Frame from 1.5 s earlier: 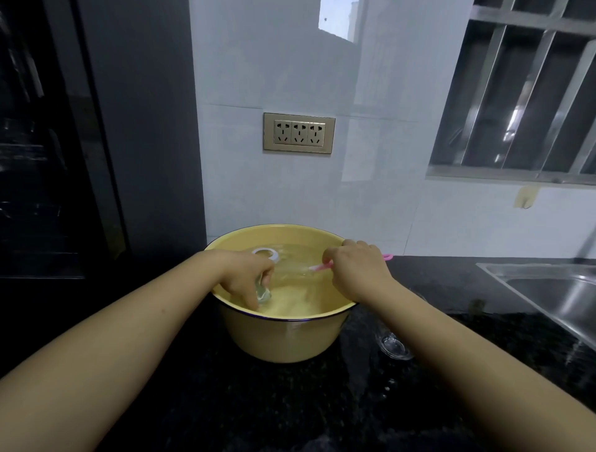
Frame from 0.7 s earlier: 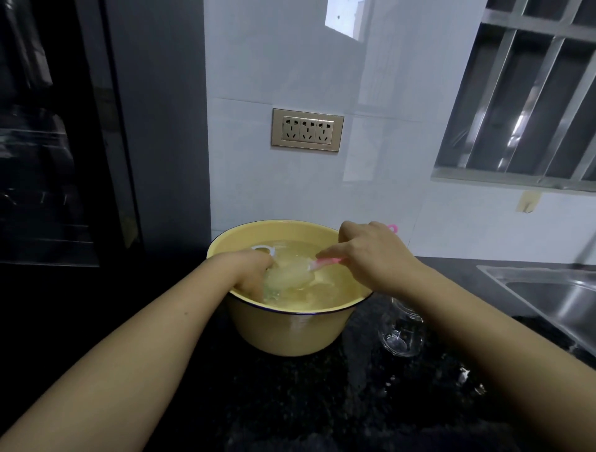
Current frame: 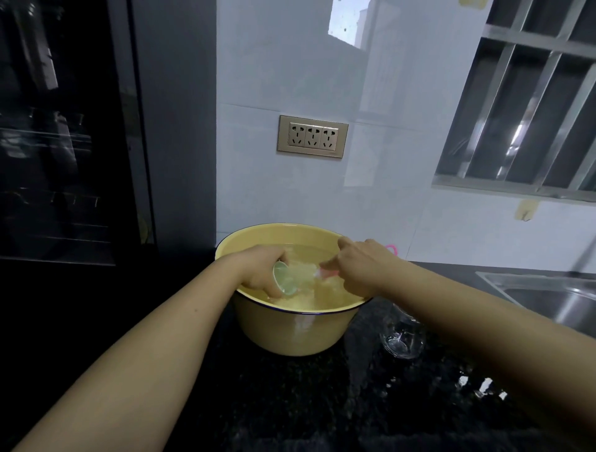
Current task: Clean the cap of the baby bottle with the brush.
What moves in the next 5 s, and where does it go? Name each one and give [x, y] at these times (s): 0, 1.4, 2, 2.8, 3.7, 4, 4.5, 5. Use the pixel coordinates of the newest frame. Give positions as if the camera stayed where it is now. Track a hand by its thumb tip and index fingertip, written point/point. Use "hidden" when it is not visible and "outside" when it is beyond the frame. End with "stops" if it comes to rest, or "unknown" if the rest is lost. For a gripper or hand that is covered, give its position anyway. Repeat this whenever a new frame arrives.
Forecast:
mint green bottle cap: [284, 279] [286, 275] [286, 271] [292, 266] [290, 266] [295, 250] [304, 231] [286, 218]
pink-handled sponge brush: [329, 272] [340, 270] [331, 282] [362, 253] [352, 254] [341, 249] [341, 242] [335, 241]
left hand: [282, 296]/[288, 265] [281, 293]/[296, 263] [282, 291]/[293, 258] [297, 269]/[283, 268] [291, 256]/[285, 258] [295, 245]/[291, 245] [295, 227]/[295, 224] [285, 219]/[283, 222]
right hand: [340, 265]/[309, 262] [346, 274]/[313, 271] [334, 283]/[300, 279] [354, 249]/[339, 241] [335, 252]/[317, 225] [332, 253]/[310, 228] [337, 245]/[317, 230] [331, 249]/[318, 224]

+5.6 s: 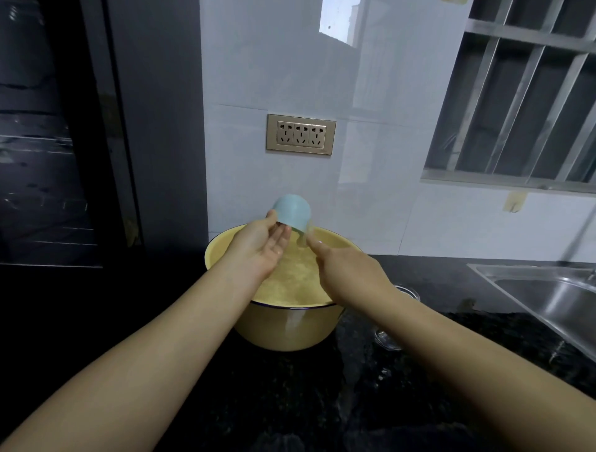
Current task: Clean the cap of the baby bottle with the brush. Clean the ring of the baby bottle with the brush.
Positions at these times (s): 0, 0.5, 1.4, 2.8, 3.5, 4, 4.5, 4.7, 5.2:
mint green bottle cap: [292, 212] [300, 223] [349, 237] [370, 353] stops
pink-handled sponge brush: [305, 241] [316, 292] [316, 292] [316, 292] [316, 292] [318, 257] [327, 260] [324, 261] [325, 247]
white bottle screw ring: hidden hidden hidden [264, 257] [264, 257] [264, 257] [263, 268] [258, 270] [262, 282]
left hand: [280, 212]/[283, 212] [283, 222]/[290, 220] [309, 244]/[312, 237] [266, 249]/[274, 253] [258, 250]/[262, 250] [268, 256]/[260, 259] [269, 267]/[256, 268] [264, 260]/[250, 272] [264, 264]/[269, 270]
right hand: [327, 256]/[303, 227] [301, 243]/[314, 208] [330, 250]/[339, 210] [366, 370]/[373, 317] [300, 283]/[292, 265] [309, 261]/[312, 258] [317, 256]/[334, 257] [306, 260]/[330, 264] [328, 256]/[318, 256]

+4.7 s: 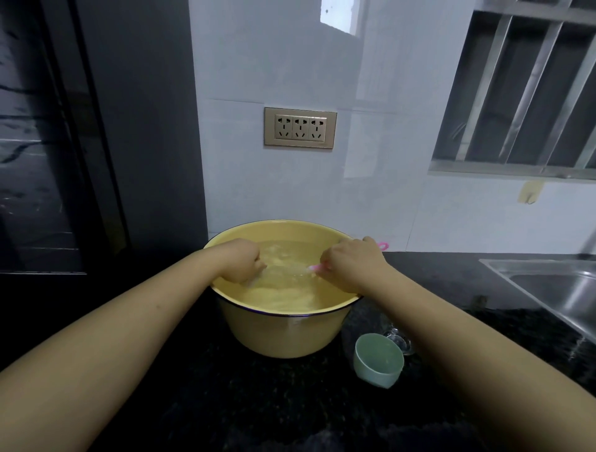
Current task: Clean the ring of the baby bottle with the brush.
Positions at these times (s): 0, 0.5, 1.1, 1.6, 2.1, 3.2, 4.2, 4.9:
pink-handled sponge brush: [319, 268] [318, 256] [312, 266] [273, 283] [285, 261] [285, 265] [322, 264] [324, 247]
white bottle screw ring: [257, 272] [262, 284] [270, 273] [271, 274] [273, 283] [269, 269] [283, 270] [272, 260]
left hand: [263, 262]/[249, 274] [263, 265]/[269, 271] [267, 262]/[269, 267] [268, 264]/[275, 263] [270, 267]/[279, 271] [267, 258]/[273, 260] [278, 279]/[273, 275] [279, 256]/[274, 255]
right hand: [307, 261]/[333, 264] [330, 257]/[319, 256] [320, 259]/[302, 258] [291, 276]/[312, 276] [310, 258]/[296, 255] [300, 267]/[323, 268] [330, 259]/[321, 255] [330, 245]/[325, 238]

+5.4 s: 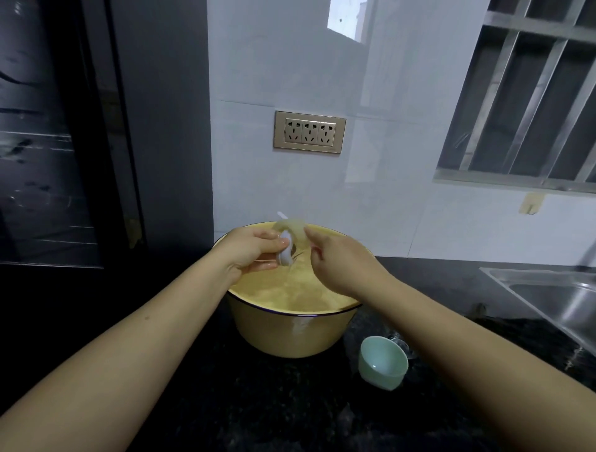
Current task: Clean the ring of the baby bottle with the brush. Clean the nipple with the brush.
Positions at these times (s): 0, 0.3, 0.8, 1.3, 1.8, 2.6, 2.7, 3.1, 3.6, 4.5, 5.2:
pink-handled sponge brush: [305, 236] [308, 243] [314, 235] [267, 229] [286, 255] [308, 290] [308, 290] [308, 290] [308, 290] [308, 290] [319, 255]
white bottle screw ring: [287, 247] [287, 232] [274, 233] [262, 228] [271, 221] [301, 224] [304, 227] [334, 241] [414, 275] [424, 296] [424, 296]
left hand: [290, 241]/[287, 239] [285, 230]/[285, 228] [272, 225]/[272, 227] [268, 230]/[275, 229] [261, 219]/[266, 220] [284, 223]/[296, 222] [287, 224]/[299, 225] [284, 240]/[287, 236] [279, 252]/[285, 254] [271, 251]/[277, 255] [294, 262]/[297, 261]
right hand: [315, 243]/[301, 220] [317, 249]/[307, 244] [328, 243]/[319, 255] [289, 244]/[279, 209] [308, 263]/[286, 238] [293, 243]/[302, 200] [294, 246]/[301, 205] [329, 257]/[327, 215] [397, 277]/[407, 269] [311, 276]/[317, 267] [338, 249]/[317, 244]

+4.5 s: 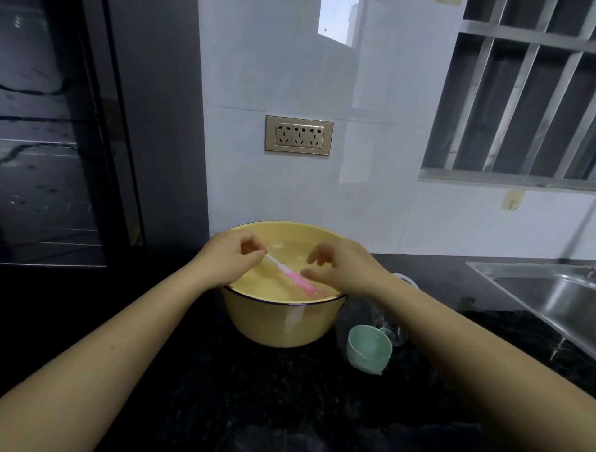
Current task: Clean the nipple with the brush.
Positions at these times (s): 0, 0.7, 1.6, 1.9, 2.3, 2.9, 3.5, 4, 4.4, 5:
pink-handled sponge brush: [292, 275] [306, 248] [330, 249] [328, 251] [326, 252] [326, 253] [320, 244] [315, 239] [323, 248] [305, 243]
clear silicone nipple: hidden hidden hidden hidden [282, 276] [278, 269] [261, 269] [265, 267] [271, 262] [275, 257]
left hand: [263, 248]/[268, 251] [285, 258]/[287, 257] [313, 290]/[313, 293] [296, 282]/[300, 286] [278, 272]/[297, 276] [282, 286]/[282, 268] [260, 284]/[262, 267] [273, 282]/[262, 271] [275, 275]/[274, 257] [284, 276]/[285, 251]
right hand: [301, 270]/[306, 261] [327, 245]/[308, 241] [315, 248]/[325, 248] [315, 248]/[326, 248] [310, 251]/[327, 250] [308, 251]/[327, 250] [316, 242]/[314, 239] [336, 247]/[321, 241] [340, 256]/[321, 249] [326, 234]/[320, 245]

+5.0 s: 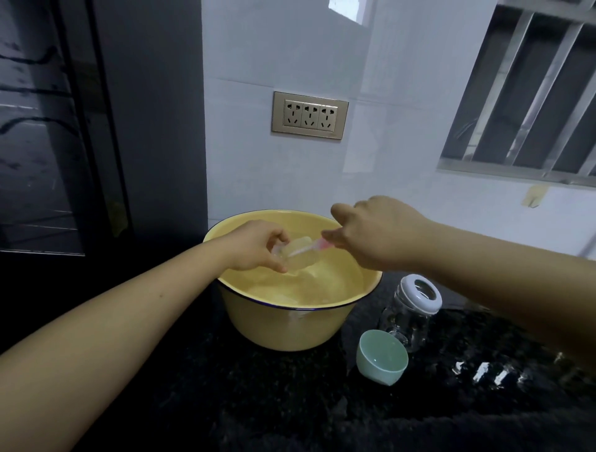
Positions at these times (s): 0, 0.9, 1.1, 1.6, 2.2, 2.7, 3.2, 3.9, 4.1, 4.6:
pink-handled sponge brush: [325, 243] [314, 242] [308, 250] [338, 253] [345, 241] [339, 269] [354, 249] [316, 246] [308, 233] [308, 225]
clear silicone nipple: [280, 251] [279, 251] [276, 252] [288, 254] [285, 250] [281, 265] [282, 257] [287, 237] [288, 231] [291, 237]
left hand: [289, 272]/[291, 244] [288, 274]/[292, 253] [285, 271]/[288, 256] [290, 265]/[295, 262] [288, 264]/[296, 252] [290, 276]/[286, 273] [290, 255]/[283, 260] [286, 231]/[293, 229] [288, 232]/[295, 229] [288, 235]/[291, 236]
right hand: [340, 228]/[332, 239] [319, 232]/[319, 234] [311, 236]/[325, 243] [342, 247]/[347, 273] [341, 244]/[345, 233] [333, 266]/[326, 262] [345, 242]/[338, 224] [315, 239]/[289, 223] [308, 225]/[286, 213] [330, 236]/[304, 208]

